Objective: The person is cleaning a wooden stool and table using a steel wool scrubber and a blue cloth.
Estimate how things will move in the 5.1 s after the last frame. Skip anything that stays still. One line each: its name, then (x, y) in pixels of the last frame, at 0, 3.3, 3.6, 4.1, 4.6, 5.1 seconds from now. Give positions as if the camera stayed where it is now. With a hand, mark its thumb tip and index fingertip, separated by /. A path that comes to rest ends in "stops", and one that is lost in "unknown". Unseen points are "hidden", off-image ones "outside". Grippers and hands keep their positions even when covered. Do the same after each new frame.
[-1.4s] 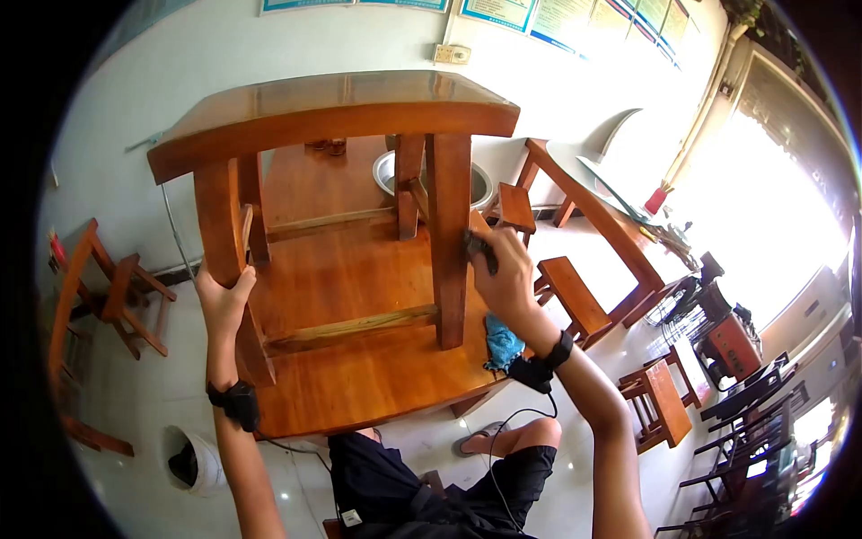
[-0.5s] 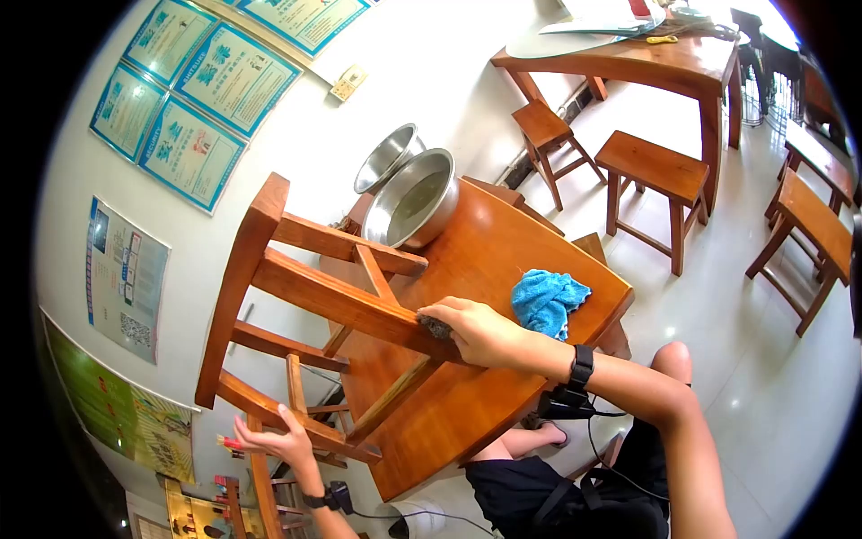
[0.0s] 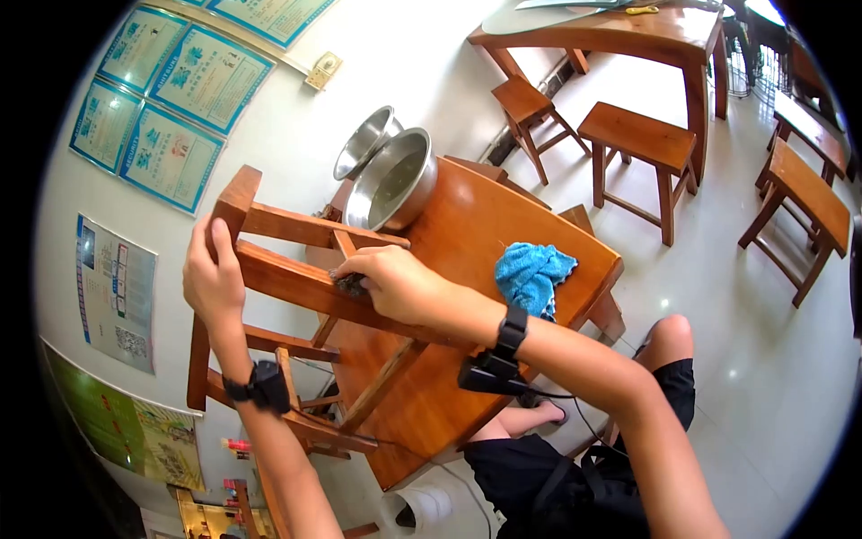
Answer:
steel wool scrubber: (350, 283) (473, 348) (428, 337) stops
left hand: (218, 218)/(210, 210) (218, 278)/(225, 300) (214, 271)/(220, 284) (204, 267)/(221, 291) (214, 270)/(216, 282) (214, 279)/(212, 282)
right hand: (371, 280)/(344, 268) (468, 342)/(474, 332) (424, 335)/(424, 324) (434, 334)/(429, 324) (434, 330)/(421, 318) (423, 328)/(425, 321)

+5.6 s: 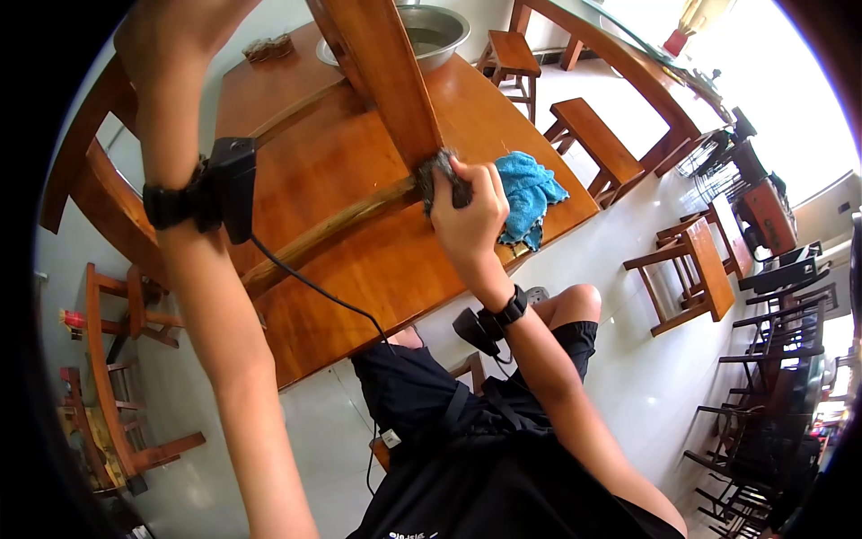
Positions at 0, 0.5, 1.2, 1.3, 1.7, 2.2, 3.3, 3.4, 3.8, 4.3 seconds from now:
steel wool scrubber: (442, 179) (457, 197) (443, 180) (450, 202) (437, 194) (440, 183) (437, 201) (436, 212) (438, 221) (437, 209)
right hand: (440, 168)/(456, 164) (457, 184)/(467, 178) (445, 178)/(452, 171) (456, 203)/(456, 193) (446, 203)/(437, 184) (446, 199)/(436, 180) (444, 210)/(437, 203) (442, 216)/(435, 212) (447, 233)/(432, 219) (450, 225)/(434, 209)

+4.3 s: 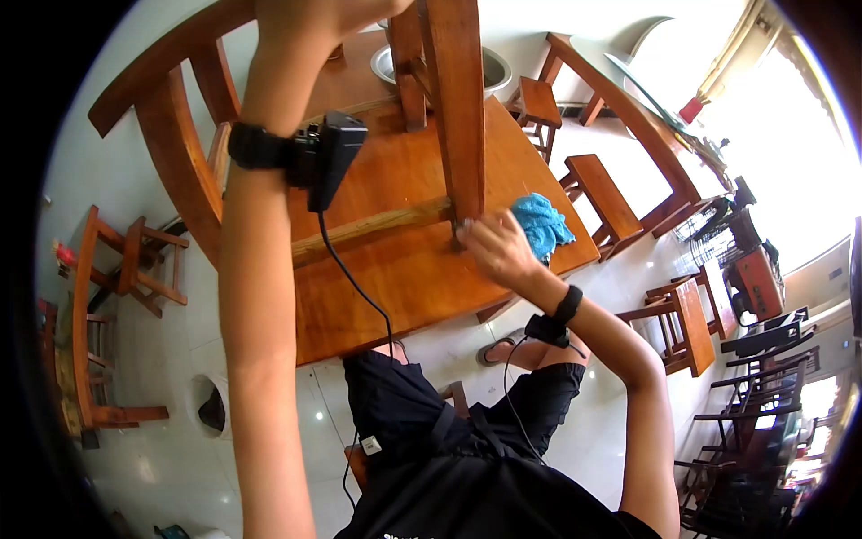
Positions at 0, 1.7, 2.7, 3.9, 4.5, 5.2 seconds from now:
steel wool scrubber: (465, 229) (469, 238) (490, 219) (476, 144) (478, 135) (465, 117)
right hand: (473, 245)/(463, 229) (480, 239)/(470, 233) (489, 220)/(490, 207) (469, 144)/(475, 124) (477, 156)/(478, 136) (467, 139)/(465, 125)

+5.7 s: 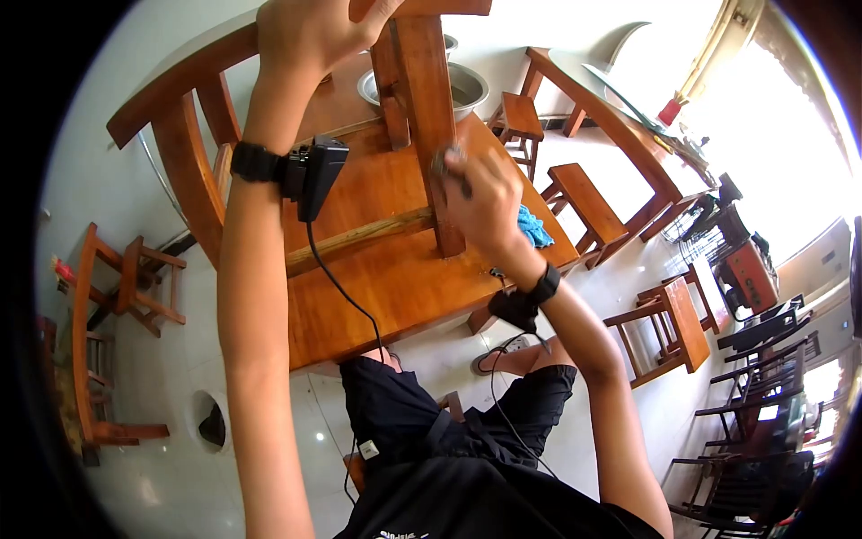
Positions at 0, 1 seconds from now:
steel wool scrubber: (448, 167) (449, 185)
left hand: outside (327, 27)/outside

